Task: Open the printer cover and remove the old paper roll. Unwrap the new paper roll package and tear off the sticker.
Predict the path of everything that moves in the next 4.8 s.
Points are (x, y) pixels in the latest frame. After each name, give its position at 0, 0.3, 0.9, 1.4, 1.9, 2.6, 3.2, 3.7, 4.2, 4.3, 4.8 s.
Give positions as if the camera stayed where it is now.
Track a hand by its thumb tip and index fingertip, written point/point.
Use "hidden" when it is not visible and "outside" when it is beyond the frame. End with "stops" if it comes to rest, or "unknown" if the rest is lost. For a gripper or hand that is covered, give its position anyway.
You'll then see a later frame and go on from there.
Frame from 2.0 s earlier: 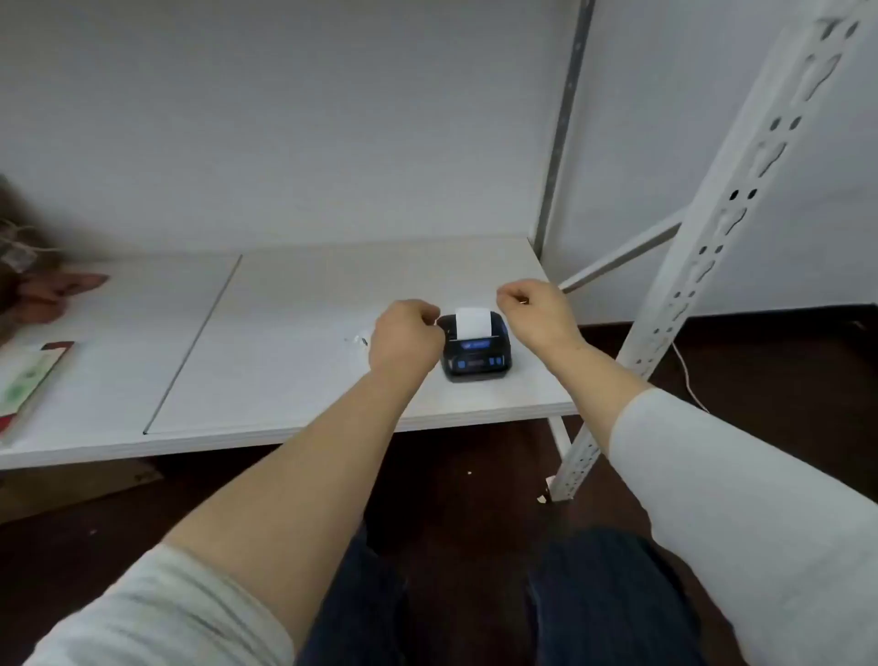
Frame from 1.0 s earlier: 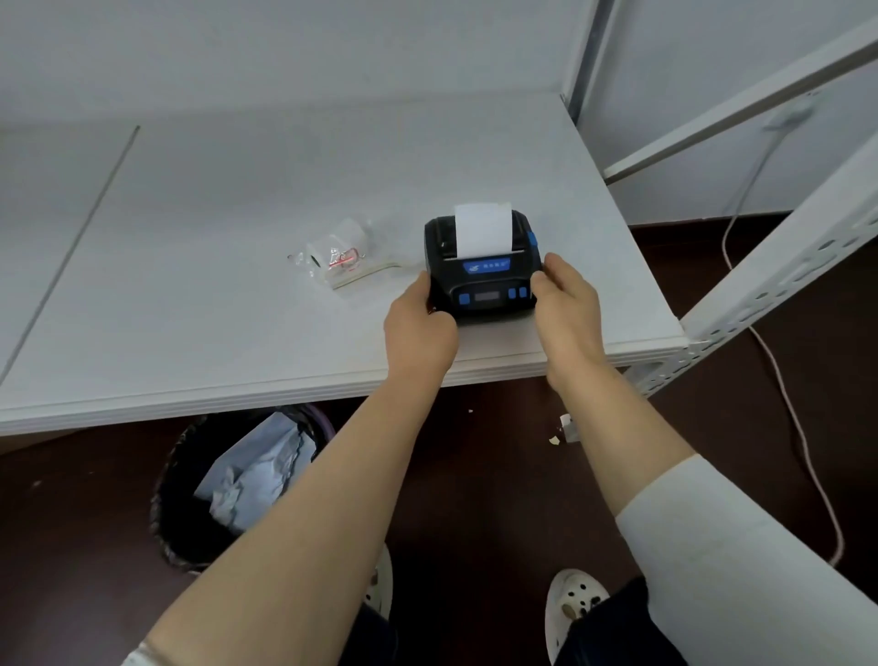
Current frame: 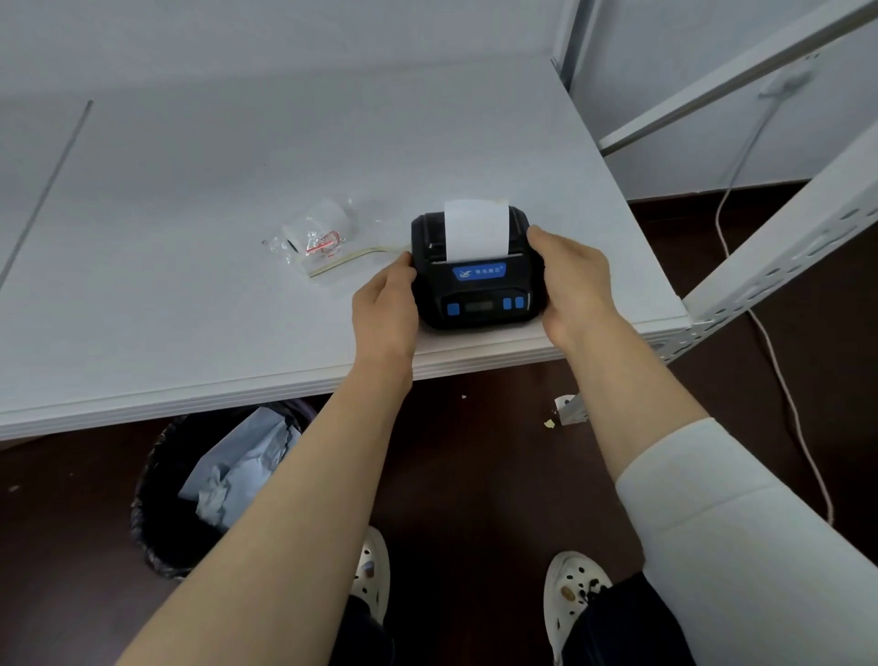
nearly used-up paper roll with loose end: (477, 231) (477, 231) (477, 231) (477, 231) (477, 231) (478, 221) (506, 177) (267, 204) (232, 200) stops
left hand: (412, 278)/(444, 261) (412, 268)/(434, 248) (408, 262)/(423, 247) (408, 261)/(425, 251) (409, 265)/(421, 253) (420, 235)/(450, 223) (494, 213)/(468, 174) (235, 202)/(205, 244) (226, 235)/(221, 225) (241, 262)/(230, 254) (291, 269)/(278, 241)
right hand: (522, 237)/(512, 242) (520, 242)/(513, 242) (520, 244)/(518, 240) (520, 246)/(522, 239) (527, 232)/(516, 225) (496, 197)/(502, 208) (526, 180)/(531, 167) (403, 213)/(391, 190) (341, 263)/(336, 230) (338, 242)/(337, 240) (321, 228)/(317, 243)

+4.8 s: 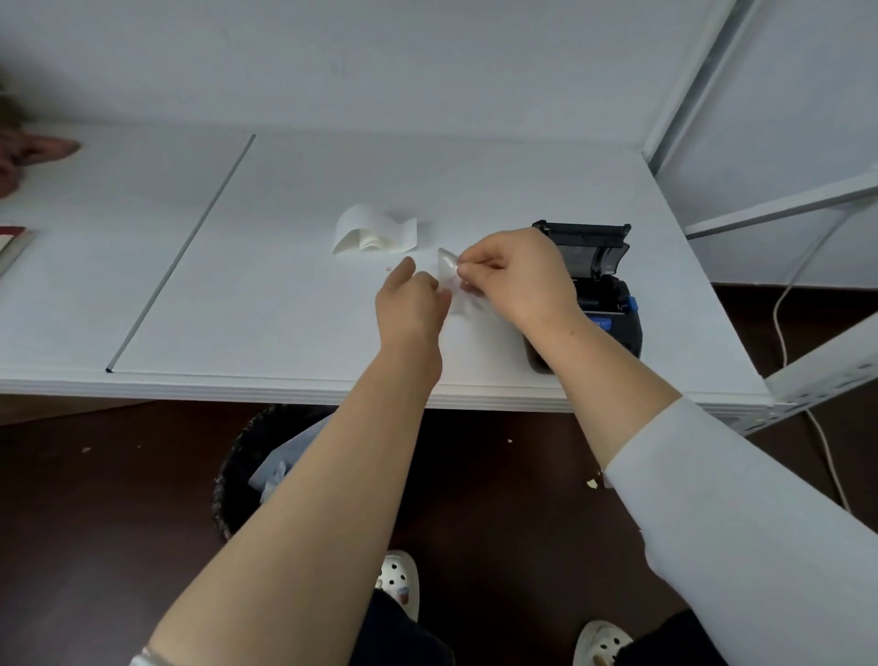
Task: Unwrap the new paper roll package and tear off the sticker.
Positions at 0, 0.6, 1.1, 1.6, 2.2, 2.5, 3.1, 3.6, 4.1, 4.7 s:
clear zip bag: (453, 282) (500, 316) (508, 313) (511, 314) (501, 307) (504, 303) (489, 279) (483, 289) (464, 306) (442, 315)
full white paper roll: hidden hidden hidden hidden hidden hidden (474, 309) (458, 314) (435, 313) (452, 321)
left hand: (433, 296)/(416, 272) (478, 294)/(483, 279) (487, 293)/(497, 280) (506, 294)/(493, 275) (470, 286)/(480, 279) (483, 308)/(485, 298) (428, 257)/(435, 245) (462, 360)/(433, 288) (429, 331)/(413, 275) (402, 304)/(412, 310)
right hand: (468, 267)/(461, 279) (500, 287)/(495, 281) (503, 287)/(498, 285) (501, 283)/(495, 284) (513, 269)/(501, 274) (521, 262)/(512, 266) (546, 259)/(538, 243) (531, 276)/(514, 261) (503, 260)/(490, 272) (478, 279)/(481, 278)

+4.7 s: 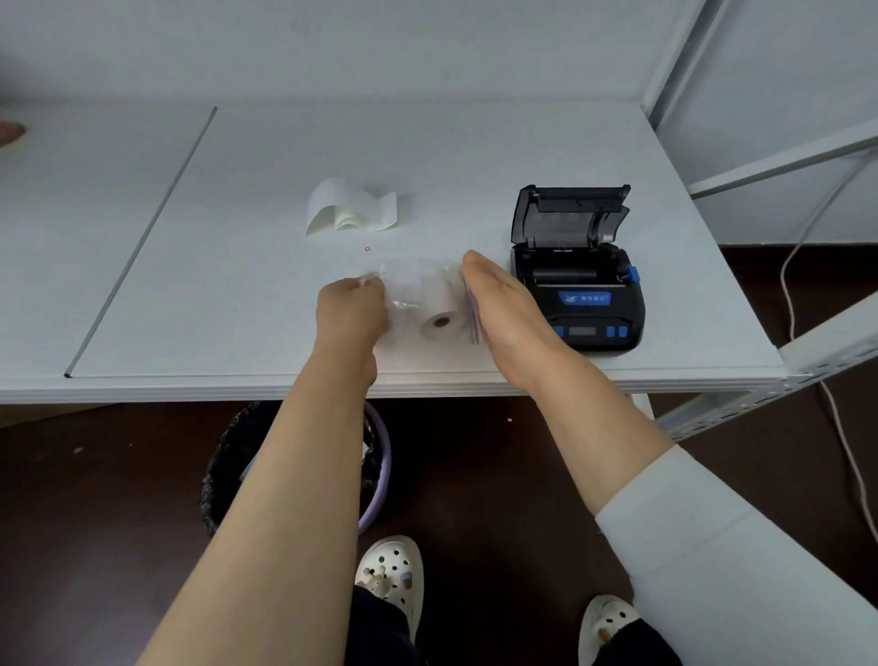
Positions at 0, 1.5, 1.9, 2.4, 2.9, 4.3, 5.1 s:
clear zip bag: (423, 298) (427, 263) (470, 233) stops
full white paper roll: (439, 302) (483, 231) (485, 259) (482, 240) (485, 234) (480, 250) (479, 263)
red-bordered white sticker: (439, 280) (476, 213) (474, 252) (492, 243) (505, 246) (507, 260) (497, 271)
left hand: (381, 287)/(391, 293) (405, 248)/(347, 254) (458, 227)/(474, 238) (483, 245)/(469, 230) (505, 241)/(480, 209) (506, 248)/(467, 214) (482, 237)/(465, 230)
right hand: (462, 255)/(467, 253) (501, 253)/(488, 240) (507, 271)/(495, 234) (517, 248)/(520, 205) (513, 239)/(510, 229) (518, 253)/(517, 250) (514, 265)/(517, 255)

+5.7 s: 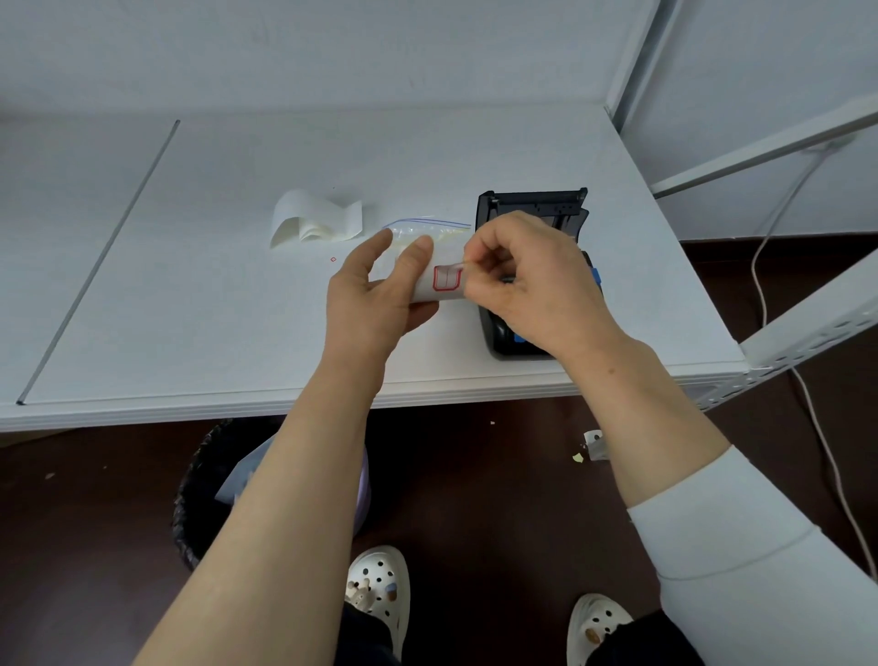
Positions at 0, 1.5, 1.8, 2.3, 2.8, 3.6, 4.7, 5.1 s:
full white paper roll: (434, 275) (441, 283) (442, 284) (435, 295) (425, 307) (418, 308) (413, 306) (406, 309)
red-bordered white sticker: (447, 279) (456, 255) (463, 255) (449, 267) (438, 282) (428, 279) (429, 271) (437, 251)
left hand: (425, 235)/(395, 229) (427, 246)/(448, 247) (440, 283)/(444, 258) (426, 265)/(431, 249) (423, 258)/(436, 249) (408, 255)/(427, 264) (399, 259)/(417, 272) (392, 258)/(408, 270)
right hand: (453, 269)/(467, 262) (456, 254)/(458, 205) (469, 246)/(460, 237) (436, 263)/(453, 259) (433, 279)/(434, 268) (427, 265)/(427, 260) (432, 258)/(428, 260) (445, 239)/(442, 240)

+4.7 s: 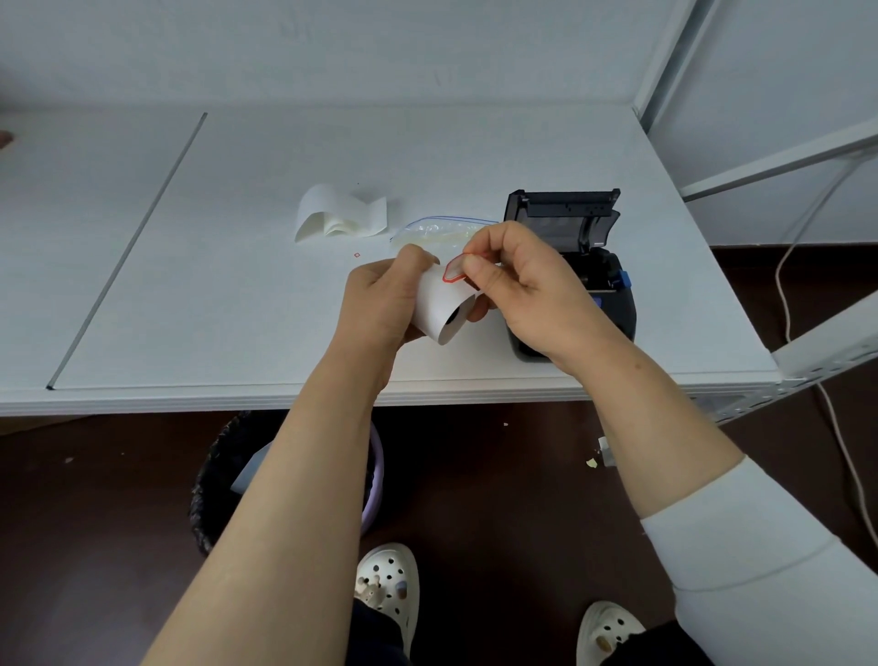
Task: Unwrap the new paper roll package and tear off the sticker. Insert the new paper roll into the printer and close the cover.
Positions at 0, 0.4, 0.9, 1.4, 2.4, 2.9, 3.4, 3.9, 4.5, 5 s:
full white paper roll: (442, 303) (435, 306) (323, 275) (323, 279) (352, 235) (530, 304) (567, 281) (546, 264) (585, 297) (601, 257)
red-bordered white sticker: (458, 269) (467, 249) (369, 166) (369, 218) (360, 219) stops
left hand: (430, 256)/(447, 270) (423, 255)/(438, 267) (333, 223)/(338, 238) (356, 245)/(354, 225) (332, 188)/(351, 188) (517, 229)/(521, 260) (630, 340)/(562, 231) (584, 299)/(542, 224) (592, 339)/(595, 249) (574, 231)/(568, 270)
right hand: (464, 256)/(462, 258) (478, 237)/(476, 237) (367, 171)/(368, 164) (374, 215)/(374, 209) (381, 222)/(365, 203) (550, 288)/(549, 280) (584, 257)/(594, 262) (579, 263)/(589, 267) (596, 266)/(580, 258) (622, 234)/(625, 221)

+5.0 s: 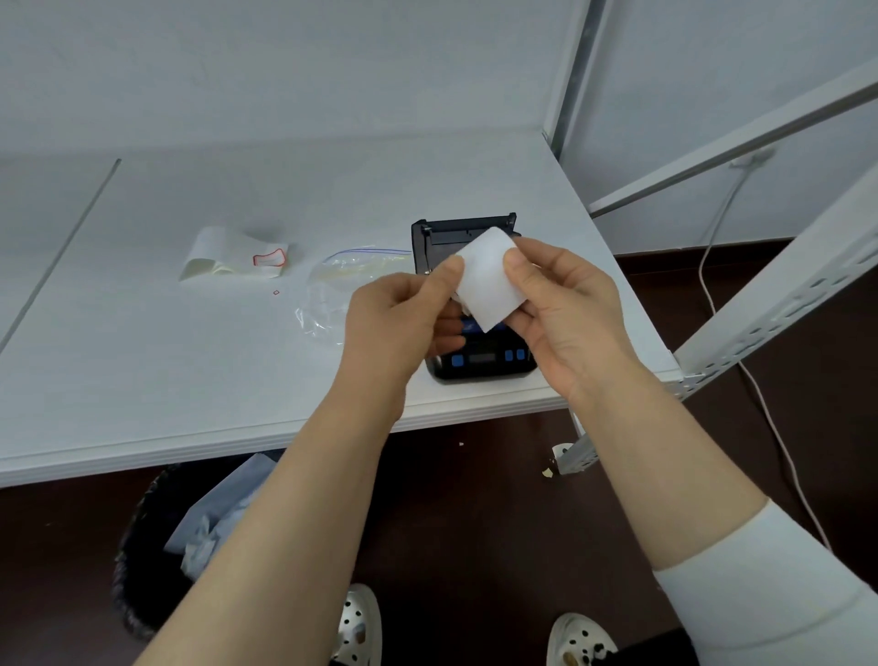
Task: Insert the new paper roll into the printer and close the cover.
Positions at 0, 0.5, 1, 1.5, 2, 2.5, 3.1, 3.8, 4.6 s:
full white paper roll: (487, 280) (488, 258) (477, 286) (475, 289) (477, 302) (476, 293) (477, 294) (487, 308) (477, 303)
left hand: (456, 258)/(459, 295) (473, 236)/(481, 253) (464, 259)/(456, 241) (451, 289)/(455, 311) (444, 306)/(456, 288) (479, 330)/(473, 275) (469, 304)/(482, 293) (467, 314)/(472, 310) (427, 287)/(429, 266)
right hand: (504, 257)/(504, 245) (518, 249)/(523, 211) (515, 252)/(509, 304) (497, 274)/(492, 316) (499, 316)/(479, 281) (499, 292)/(492, 300) (513, 236)/(493, 221) (507, 272)/(494, 270) (477, 314)/(479, 283)

